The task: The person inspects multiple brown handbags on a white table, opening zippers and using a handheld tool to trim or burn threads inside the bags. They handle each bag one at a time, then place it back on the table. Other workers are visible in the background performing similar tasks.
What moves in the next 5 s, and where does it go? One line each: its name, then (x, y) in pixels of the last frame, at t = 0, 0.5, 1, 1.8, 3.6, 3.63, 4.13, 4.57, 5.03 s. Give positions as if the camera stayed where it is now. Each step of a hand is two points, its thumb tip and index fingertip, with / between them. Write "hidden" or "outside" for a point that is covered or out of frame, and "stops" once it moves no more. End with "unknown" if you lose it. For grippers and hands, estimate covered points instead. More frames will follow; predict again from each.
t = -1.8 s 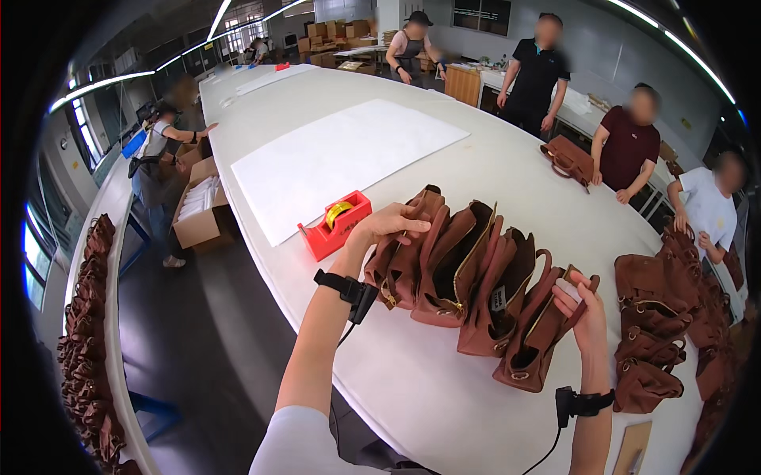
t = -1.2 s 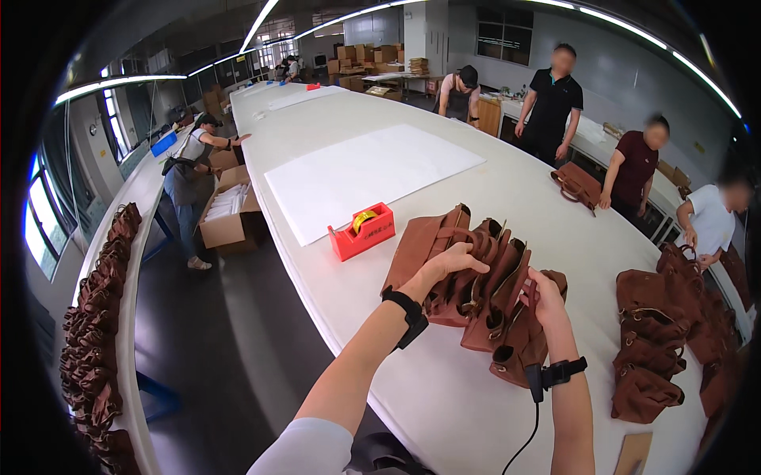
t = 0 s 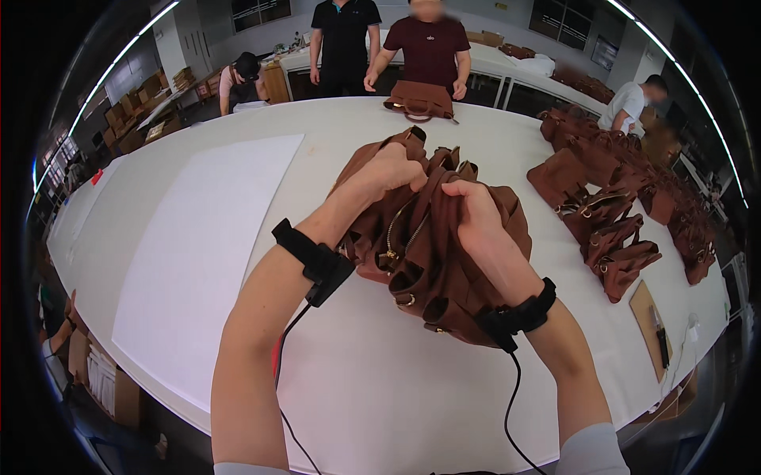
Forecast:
bunch of small brown handbags: (428, 235) (369, 194) (371, 188) (354, 178) stops
left hand: (413, 183)/(411, 176) (344, 134)/(348, 123) (388, 197)/(400, 189) (411, 152)/(393, 129) (517, 240)/(513, 207) (509, 233)/(504, 198) (461, 243)/(442, 239) (377, 172)/(362, 157) (415, 190)/(398, 163)
right hand: (445, 185)/(443, 179) (359, 171)/(365, 161) (402, 253)/(427, 235) (572, 357)/(578, 341) (613, 364)/(614, 354) (614, 364)/(615, 353) (620, 361)/(620, 348) stops

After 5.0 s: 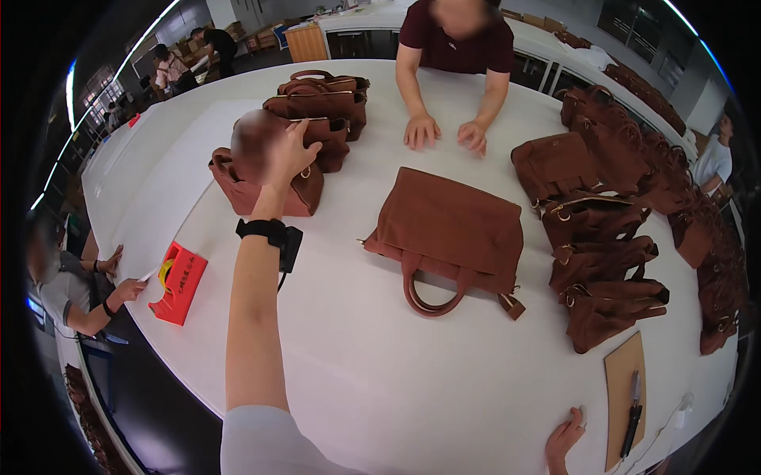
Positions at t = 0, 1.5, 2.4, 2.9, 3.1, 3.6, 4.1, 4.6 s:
brown zippered handbag: (447, 234) (491, 385) (483, 374) (473, 378) (477, 381) (519, 348) (486, 377) (491, 366)
left hand: (327, 153)/(317, 125) (580, 395)/(555, 396) (463, 451)/(505, 430) (474, 444)/(498, 431) (497, 425)/(502, 418) (494, 428)/(497, 418) outside/(479, 461) (484, 409)/(493, 401)
right hand: (567, 426)/(573, 410) (555, 433)/(559, 427) (468, 453)/(468, 448) (565, 400)/(566, 402) (510, 444)/(515, 435) (604, 389)/(604, 329) (464, 461)/(459, 437) (493, 437)/(495, 421)

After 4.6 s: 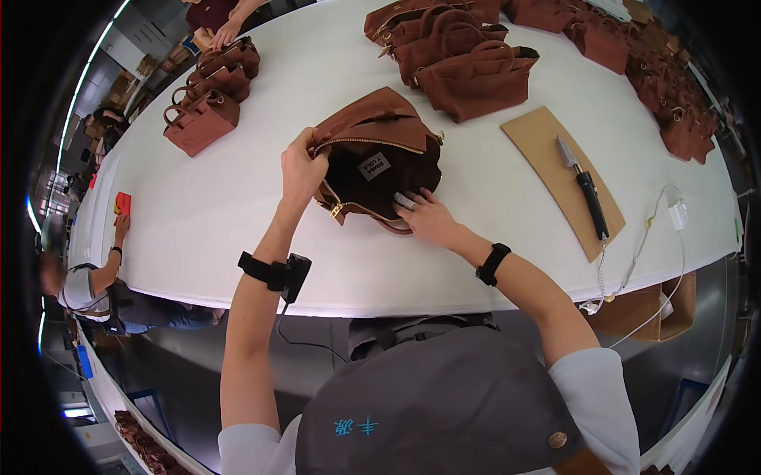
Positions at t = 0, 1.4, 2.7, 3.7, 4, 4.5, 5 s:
brown zippered handbag: (376, 160) (382, 157) (401, 170) stops
black-handled corded heating tool: (585, 186) (585, 186) (579, 189) (456, 222) (460, 210) (468, 204) (481, 238)
left hand: (326, 147)/(327, 137) (332, 166)/(339, 146) (366, 182)/(369, 159) (366, 187)/(369, 165) (369, 188)/(373, 166) (369, 189)/(373, 167) (339, 158)/(339, 149)
right hand: (408, 223)/(399, 204) (349, 223)/(346, 205) (573, 209)/(583, 204) (474, 256)/(473, 220) (473, 247)/(476, 213) (482, 237)/(485, 202) (519, 273)/(506, 243)

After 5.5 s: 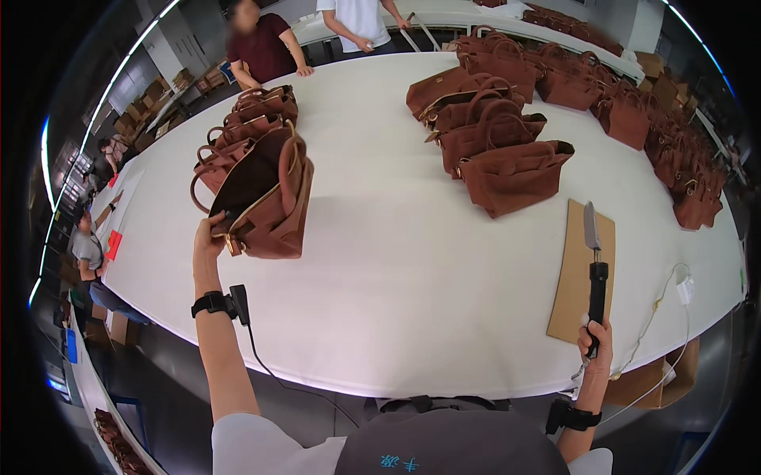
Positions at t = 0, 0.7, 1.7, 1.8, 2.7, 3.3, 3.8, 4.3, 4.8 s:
brown zippered handbag: (264, 194) (244, 217) stops
brown zippered handbag: (515, 176) (515, 176) (521, 177) (519, 177) (496, 263) stops
left hand: (222, 209)/(225, 211) (193, 221)/(179, 209) (498, 158)/(490, 150) (493, 155)/(486, 148) (469, 255)/(479, 241) (471, 264)/(487, 242) (468, 242)/(480, 225) (460, 248)/(476, 230) (467, 252)/(472, 241)
right hand: (593, 323)/(593, 306) (587, 306)/(595, 296) (562, 191)/(560, 175) (557, 197)/(554, 189) (489, 333)/(482, 327) (469, 263)/(470, 250) (460, 307)/(455, 288) (465, 293)/(473, 272) (473, 266)/(476, 252)

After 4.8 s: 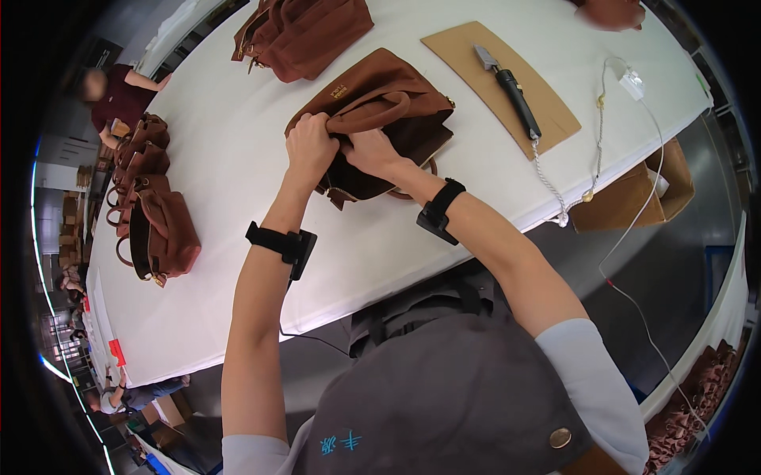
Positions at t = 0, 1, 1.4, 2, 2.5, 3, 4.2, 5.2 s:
brown zippered handbag: (371, 125) (371, 124) (369, 120) (370, 125) (371, 129) (372, 129) (182, 236) (176, 225)
brown zippered handbag: (315, 36) (315, 36) (315, 36) (315, 36) (315, 36) (315, 36) (315, 36) (330, 126)
black-handled corded heating tool: (509, 89) (501, 141) (444, 138) (424, 176) (402, 200) (404, 203) (511, 70) (522, 85)
left hand: (327, 135)/(327, 122) (328, 139)/(327, 125) (330, 137)/(326, 128) (332, 142)/(327, 132) (337, 149)/(332, 136) (334, 146)/(330, 131) (165, 276)/(168, 273) (317, 136)/(290, 100)
right hand: (346, 145)/(344, 131) (525, 185)/(523, 165) (467, 175)/(471, 146) (457, 201)/(454, 176) (444, 220)/(439, 197) (447, 226)/(433, 195) (502, 79)/(508, 60) (366, 130)/(358, 120)

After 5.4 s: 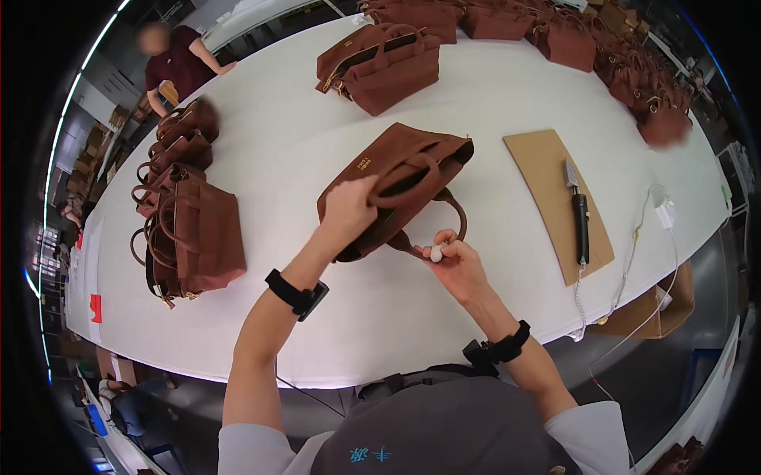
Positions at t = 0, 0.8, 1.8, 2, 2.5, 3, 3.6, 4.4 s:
brown zippered handbag: (392, 190) (390, 215) (407, 219) (407, 217) (406, 222) (410, 230) stops
black-handled corded heating tool: (579, 210) (579, 210) (579, 210) (579, 210) (579, 210) (579, 210) (579, 210) (568, 261)
left hand: (371, 196)/(367, 172) (360, 229)/(360, 210) (385, 243)/(382, 222) (381, 240)/(379, 221) (376, 240)/(376, 218) (385, 257)/(385, 238) (382, 250)/(383, 230) (384, 246)/(381, 228)
right hand: (445, 255)/(440, 243) (448, 258)/(434, 242) (389, 251)/(390, 246) (388, 259)/(389, 255) (435, 286)/(427, 269) (376, 331)/(368, 300) (446, 286)/(442, 263) (568, 305)/(569, 292)

